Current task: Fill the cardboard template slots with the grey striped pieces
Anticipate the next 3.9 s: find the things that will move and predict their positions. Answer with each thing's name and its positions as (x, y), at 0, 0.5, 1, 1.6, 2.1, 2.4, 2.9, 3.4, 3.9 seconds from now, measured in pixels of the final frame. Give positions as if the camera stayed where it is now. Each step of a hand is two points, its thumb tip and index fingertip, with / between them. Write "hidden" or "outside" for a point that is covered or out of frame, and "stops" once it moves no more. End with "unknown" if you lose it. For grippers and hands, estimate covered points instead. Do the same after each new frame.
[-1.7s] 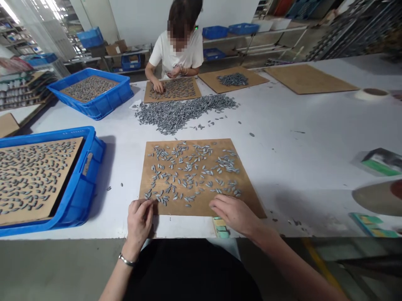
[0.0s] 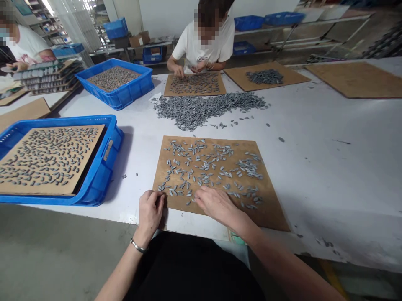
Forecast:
left hand: (162, 195)/(163, 196) (168, 192)/(170, 194) (173, 196)/(175, 199) (155, 195)/(158, 195) (156, 195)/(160, 194) (162, 193)/(160, 195) (166, 200)/(169, 200) (153, 191)/(157, 191) (161, 189)/(164, 189)
right hand: (198, 197)/(200, 203) (191, 194)/(190, 197) (191, 198)/(191, 203) (194, 201)/(194, 204) (193, 201)/(196, 206) (187, 199)/(189, 202) (186, 198)/(187, 202) (177, 194)/(177, 197) (171, 187)/(173, 189)

